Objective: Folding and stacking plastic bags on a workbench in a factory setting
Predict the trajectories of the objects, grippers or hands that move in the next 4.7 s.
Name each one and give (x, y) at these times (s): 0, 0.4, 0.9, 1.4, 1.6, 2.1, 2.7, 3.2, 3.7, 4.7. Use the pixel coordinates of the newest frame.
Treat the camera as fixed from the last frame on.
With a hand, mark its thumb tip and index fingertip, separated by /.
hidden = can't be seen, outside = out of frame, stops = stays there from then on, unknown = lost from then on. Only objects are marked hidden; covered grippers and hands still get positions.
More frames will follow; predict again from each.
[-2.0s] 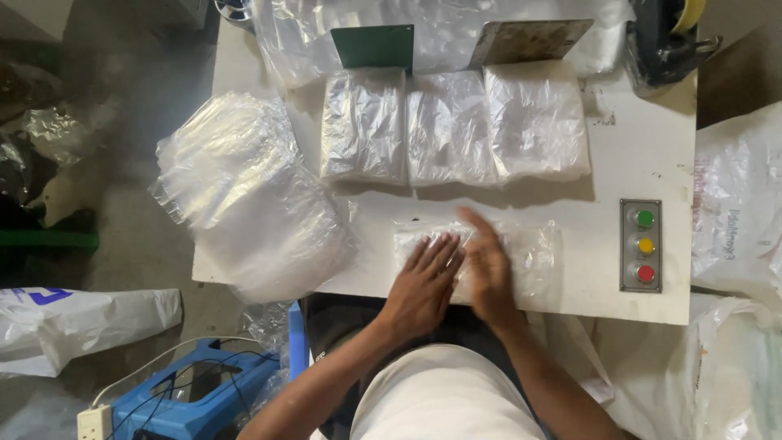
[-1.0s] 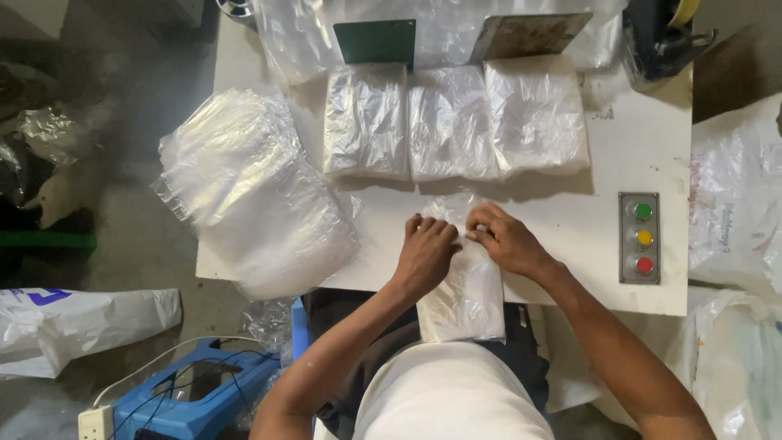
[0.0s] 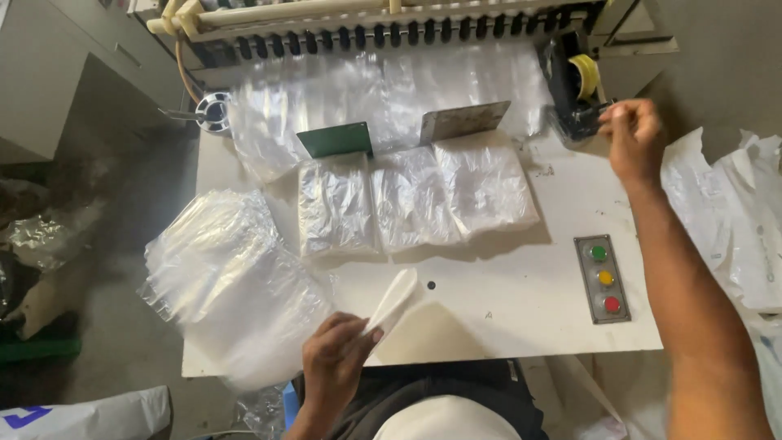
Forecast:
packet of folded plastic bags: (389, 308) (383, 302) (400, 292) (447, 313) (422, 307) (341, 209) (329, 207) stops
bundle of clear plastic bags: hidden hidden hidden hidden hidden hidden (276, 110) (276, 110) (286, 90) (202, 195)
bundle of clear plastic bags: hidden hidden hidden hidden hidden hidden (452, 79) (452, 79) (450, 83) (579, 231)
left hand: (382, 332)/(377, 329) (396, 327)/(394, 317) (435, 317)/(437, 314) (434, 340)/(436, 337) (392, 344)/(378, 306) (331, 210)/(312, 175) (360, 208)/(342, 174) (229, 172)/(245, 181) (213, 121)/(238, 137) (227, 252)/(193, 239)
right hand: (607, 116)/(602, 119) (603, 78)/(610, 79) (507, 235)/(508, 241) (442, 322)/(442, 334) (453, 303)/(436, 298) (349, 210)/(354, 171) (444, 185)/(457, 153) (547, 149)/(558, 154) (516, 78)/(524, 95) (564, 290)/(563, 235)

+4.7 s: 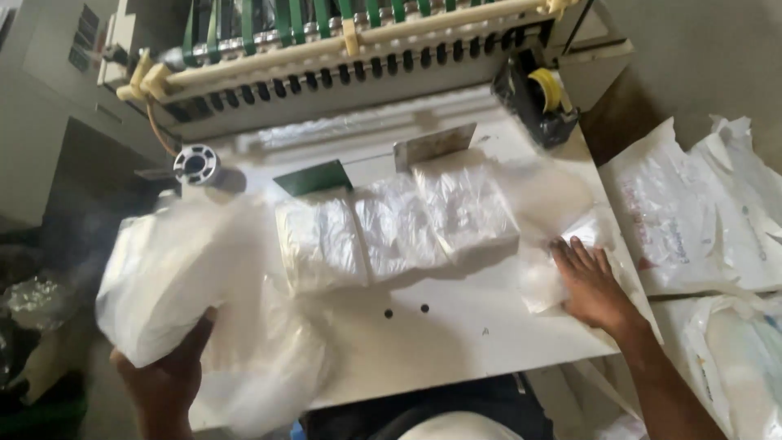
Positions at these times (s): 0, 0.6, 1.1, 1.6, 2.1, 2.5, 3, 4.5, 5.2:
bundle of clear plastic bags: (177, 275) (417, 266) (425, 342) (417, 335) (410, 376) (437, 357) (566, 294) (430, 381) (450, 326)
bundle of clear plastic bags: (565, 238) (557, 268) stops
single clear plastic bag: hidden hidden hidden hidden hidden (223, 371) (384, 359) (387, 365) (437, 338)
left hand: (216, 312)/(181, 304) (394, 339)/(381, 303) (387, 345)/(390, 360) (383, 349)/(368, 341) (355, 359)/(344, 350) (248, 389)/(248, 391) (353, 348)/(385, 336) (398, 350)/(391, 352) (431, 359)/(432, 354)
right hand: (559, 299)/(549, 244) (453, 308)/(453, 277) (467, 386)/(493, 323) (453, 363)/(442, 331) (436, 370)/(423, 345) (458, 352)/(451, 336) (569, 310)/(586, 292) (446, 384)/(434, 375) (461, 338)/(467, 323)

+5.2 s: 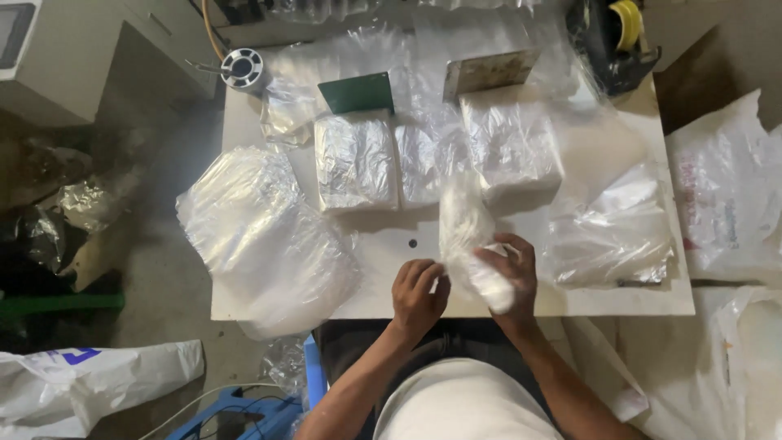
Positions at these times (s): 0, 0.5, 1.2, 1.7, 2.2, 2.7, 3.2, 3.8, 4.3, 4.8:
bundle of clear plastic bags: (473, 242) (431, 233) (430, 256) (431, 255) (431, 254) (418, 253) stops
bundle of clear plastic bags: (607, 208) (607, 208) (607, 208) (607, 208) (607, 208) (604, 201) (561, 298) (462, 382) (438, 357) (412, 288)
single clear plastic bag: (458, 251) (442, 245) (444, 256) (441, 258) (447, 257) (428, 253) stops
left hand: (448, 274)/(450, 267) (502, 338)/(510, 330) (402, 251)/(400, 226) (398, 254)/(390, 225) (397, 260)/(387, 233) (416, 271)/(409, 249) (519, 274)/(534, 244) (414, 360)/(431, 373) (406, 306)/(461, 331) (388, 286)/(378, 268)
right hand: (481, 260)/(490, 247) (468, 214)/(442, 209) (475, 220)/(471, 196) (452, 250)/(475, 212) (541, 203)/(536, 192) (603, 167)/(642, 151) (604, 289)/(609, 287) (464, 362)/(417, 359) (491, 373)/(463, 329) (444, 303)/(445, 274)

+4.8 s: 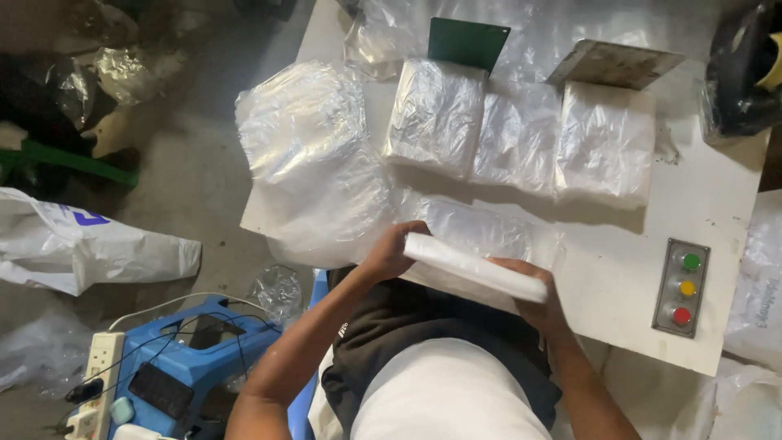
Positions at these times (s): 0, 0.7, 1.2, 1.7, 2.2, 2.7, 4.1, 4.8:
bundle of clear plastic bags: (474, 269) (482, 245) (485, 251) (520, 265) (612, 280) (529, 286) (506, 257) (468, 250)
single clear plastic bag: hidden hidden hidden (312, 171) (499, 251) (505, 251) (497, 245) (482, 253)
left hand: (436, 259)/(430, 238) (465, 242)/(460, 205) (464, 243)/(432, 199) (321, 214)/(305, 216) (489, 229)/(485, 242) (472, 267)/(448, 225) (485, 276)/(486, 275) (556, 330)/(555, 304)
right hand: (486, 293)/(494, 265) (489, 247)/(533, 222) (492, 255)/(494, 234) (534, 279)/(528, 261) (606, 312)/(618, 297) (540, 327)/(541, 289) (515, 291)/(526, 275) (547, 247)/(539, 232)

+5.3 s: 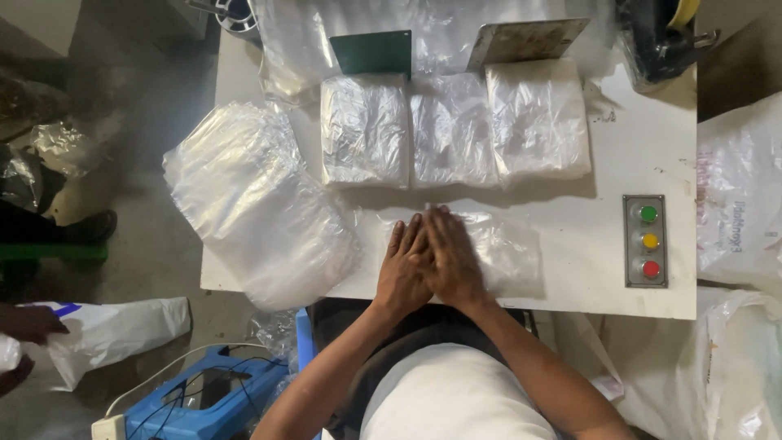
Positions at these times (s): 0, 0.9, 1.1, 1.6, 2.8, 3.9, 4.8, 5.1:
bundle of clear plastic bags: (464, 253) (454, 304) (458, 314) (457, 314) (426, 230) (454, 130) stops
single clear plastic bag: (477, 253) (454, 294) (458, 309) (458, 311) (426, 230) (454, 130) stops
left hand: (441, 259)/(442, 229) (451, 261)/(442, 239) (453, 270)/(451, 250) (453, 281)/(445, 278) (446, 263)/(451, 253) (393, 146)/(383, 112) (413, 271)/(400, 290) (412, 270)/(402, 287)
right hand: (408, 263)/(423, 218) (474, 250)/(475, 241) (459, 274)/(462, 249) (494, 282)/(494, 280) (660, 123)/(670, 131) (464, 138)/(496, 81) (625, 173)/(616, 173) (597, 194)/(584, 198)

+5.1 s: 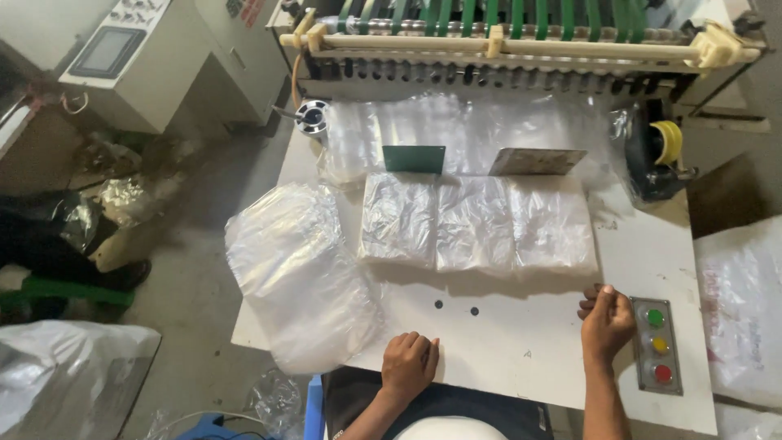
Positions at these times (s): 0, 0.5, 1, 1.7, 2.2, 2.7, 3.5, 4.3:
bundle of clear plastic bags: (393, 131) (393, 131) (393, 131) (409, 124) (305, 176) (456, 329) (467, 336) (462, 349)
bundle of clear plastic bags: (540, 128) (540, 128) (540, 128) (548, 133) (628, 230) (630, 290) stops
left hand: (436, 342)/(424, 358) (393, 301)/(390, 308) (314, 167)/(335, 186) (376, 134)/(367, 141) (302, 223)/(276, 209) (426, 264)/(437, 263) (435, 330)/(436, 327) (446, 334)/(445, 326)
right hand: (609, 290)/(597, 293) (602, 287)/(595, 289) (636, 203)/(631, 210) (569, 157)/(592, 155) (644, 299)/(633, 267) (512, 296)/(502, 281) (485, 394)/(513, 342) (475, 362)/(478, 349)

